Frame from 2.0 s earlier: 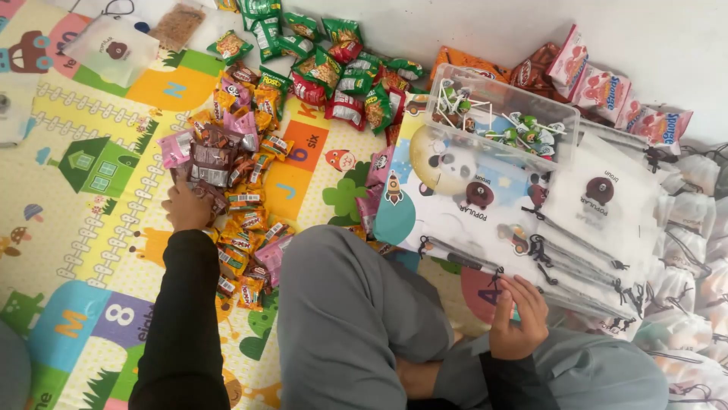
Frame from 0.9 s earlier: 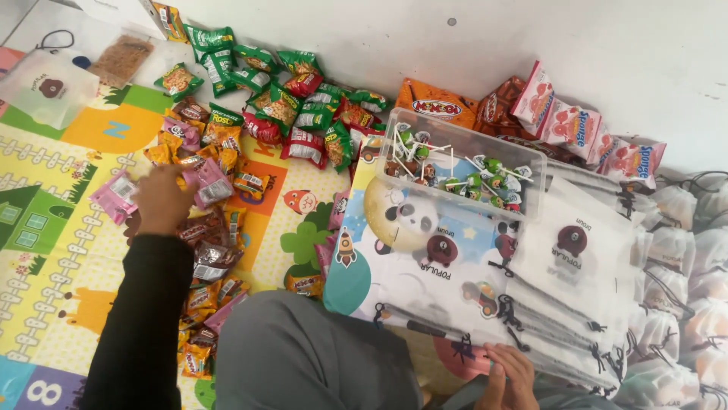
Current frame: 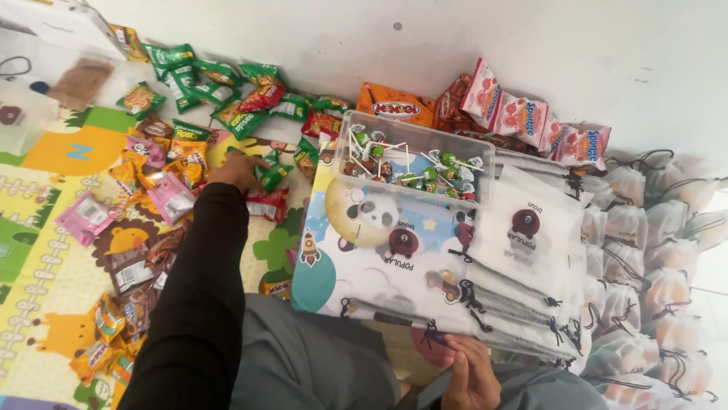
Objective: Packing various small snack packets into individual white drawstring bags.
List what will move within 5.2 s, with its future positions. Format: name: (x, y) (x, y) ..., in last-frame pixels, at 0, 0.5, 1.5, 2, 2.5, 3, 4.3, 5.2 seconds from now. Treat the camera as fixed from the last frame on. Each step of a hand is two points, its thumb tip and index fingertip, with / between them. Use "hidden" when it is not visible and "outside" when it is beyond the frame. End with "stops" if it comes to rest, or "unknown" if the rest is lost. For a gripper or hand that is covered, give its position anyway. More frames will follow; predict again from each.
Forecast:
green peanut snack packet: (268, 173) (240, 134) outside (456, 377) (402, 374) (421, 341) (411, 290) (406, 295)
white drawstring bag with bear print: (399, 257) (399, 257) (399, 257) (399, 257) (399, 260) (404, 281) (409, 312) (410, 323)
left hand: (260, 197)/(269, 171) (220, 142)/(213, 160) outside (352, 378)/(354, 369) (388, 308)/(386, 302) (403, 328)/(399, 323) (420, 366)/(401, 318) (411, 362)/(397, 318)
right hand: (461, 349)/(451, 344) (468, 365)/(455, 352) outside outside/(487, 404) outside/(438, 367) (427, 362)/(451, 344) (441, 348)/(449, 322) (447, 347)/(446, 324)

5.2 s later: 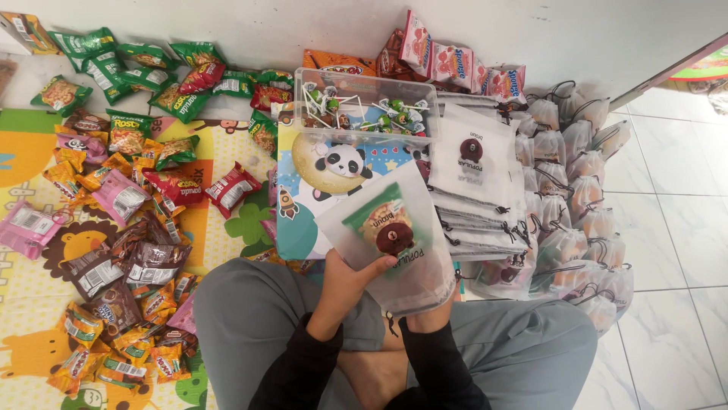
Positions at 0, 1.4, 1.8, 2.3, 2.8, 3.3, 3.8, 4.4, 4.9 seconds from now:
green peanut snack packet: (383, 224) (393, 209) (386, 206) stops
white drawstring bag with bear print: (392, 241) (385, 232) (383, 232) (382, 232) (382, 232) (382, 232) (381, 232) stops
brown panda biscuit packet: (156, 263) (156, 263) (156, 263) (153, 253) (208, 274) (432, 326) (407, 322) (411, 283) (363, 228)
left hand: (401, 261)/(381, 235) (364, 242)/(346, 227) (345, 242)/(318, 211) (168, 252)/(153, 240) (205, 280)/(213, 277) (388, 320)/(411, 301) (389, 297)/(391, 288) (390, 293)/(399, 284) (397, 294)/(406, 287)
right hand: (426, 256)/(422, 239) (424, 253)/(416, 240) (418, 269)/(431, 255) (412, 320)/(407, 301) (410, 325)/(402, 326) (460, 333)/(459, 339) (426, 325)/(427, 330) (429, 295)/(424, 294) (385, 275)/(385, 271)

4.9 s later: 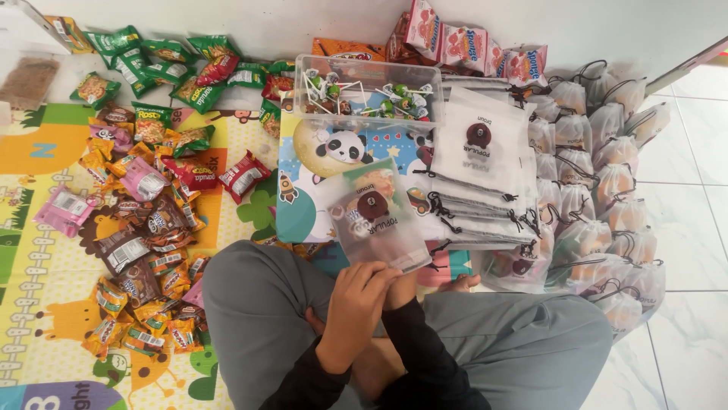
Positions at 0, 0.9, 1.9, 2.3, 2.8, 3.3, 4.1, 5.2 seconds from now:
brown panda biscuit packet: (362, 214) (353, 203) (350, 187) stops
lollipop: hidden hidden hidden hidden hidden hidden (372, 106) (419, 306)
left hand: (389, 279)/(397, 271) (402, 287)/(394, 224) (391, 215)/(376, 177) (350, 213)/(355, 205) (352, 211)/(352, 212) (349, 210)/(350, 213) (350, 210)/(352, 213) (396, 271)/(395, 246)
right hand: (384, 261)/(385, 257) (403, 238)/(365, 231) (387, 243)/(375, 242) (457, 188)/(442, 201) (337, 100)/(354, 107) (360, 113)/(367, 114) (373, 111)/(368, 109) (426, 310)/(423, 305)

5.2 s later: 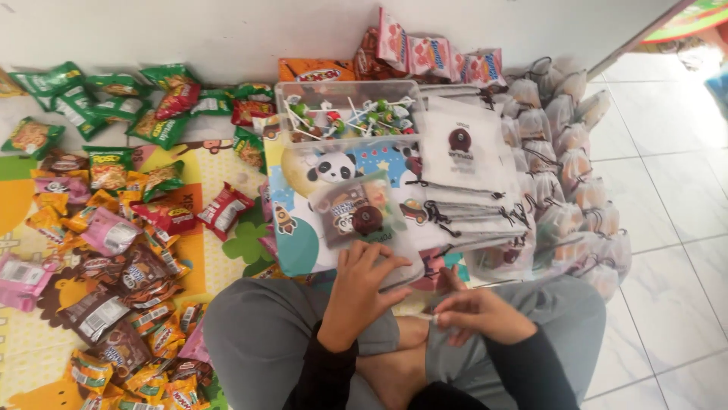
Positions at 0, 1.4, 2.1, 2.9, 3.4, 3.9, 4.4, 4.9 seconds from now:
lollipop: (432, 318) (395, 240) hidden hidden hidden hidden hidden hidden
brown-orange wafer packet: (154, 292) (154, 292) (154, 292) (154, 292) (154, 292) (152, 288) (225, 294) (416, 301)
left hand: (410, 289)/(406, 264) (418, 271)/(416, 269) (415, 267)/(415, 270) (417, 270)/(414, 272) (342, 274)/(348, 266) (167, 292)/(149, 277) (237, 282)/(226, 297) (356, 301)/(371, 293)
right hand: (440, 321)/(435, 316) (405, 259)/(390, 251) (408, 247)/(392, 236) (420, 256)/(401, 239) (423, 283)/(443, 276) (392, 302)/(389, 295) (363, 336)/(357, 342) (440, 308)/(434, 280)

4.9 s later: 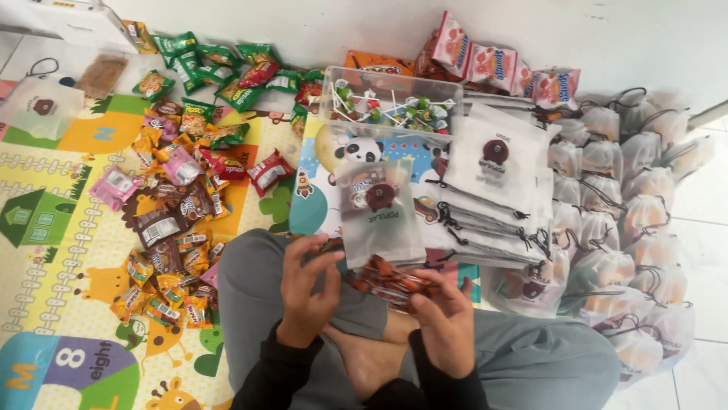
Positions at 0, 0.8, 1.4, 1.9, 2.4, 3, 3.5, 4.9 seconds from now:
white drawstring bag with bear print: (380, 213) (381, 215) (366, 217) (365, 213) (371, 285) (397, 251) (381, 314) (379, 200)
brown panda biscuit packet: (365, 190) (365, 190) (365, 190) (348, 189) hidden hidden hidden hidden
brown-orange wafer packet: (389, 282) (388, 249) (363, 222) hidden hidden hidden hidden hidden
left hand: (330, 260)/(341, 255) (365, 273)/(377, 265) (368, 278)/(377, 267) (348, 254)/(367, 247) (341, 256)/(323, 277) (406, 298)/(405, 259) (355, 297)/(370, 289) (303, 137)/(283, 119)
right hand: (414, 298)/(417, 273) (381, 262)/(385, 256) (382, 239)/(381, 247) (381, 257)/(384, 246) (410, 295)/(430, 229) (394, 297)/(396, 298) (454, 331)/(451, 255) (486, 148)/(481, 142)

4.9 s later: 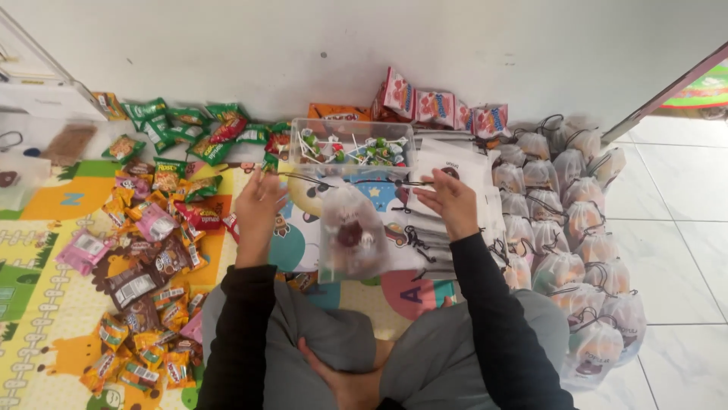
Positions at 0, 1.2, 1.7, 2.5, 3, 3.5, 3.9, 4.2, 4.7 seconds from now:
white drawstring bag with bear print: (350, 232) (356, 216) (357, 216) (345, 221) (357, 221) (355, 222) (348, 223) (345, 226) (345, 228)
left hand: (274, 181)/(254, 168) (328, 255)/(331, 242) (325, 249)/(335, 247) (315, 263)/(332, 269) (324, 249)/(336, 254) (326, 255)/(331, 261) (315, 261)/(323, 270) (318, 265)/(319, 269) (300, 277)/(297, 271)
right hand: (437, 175)/(432, 171) (394, 245)/(387, 242) (395, 247)/(390, 245) (375, 256)/(370, 254) (372, 257)/(373, 258) (378, 253)/(376, 257) (390, 248)/(383, 256) (388, 251)/(387, 257) (401, 254)/(393, 250)

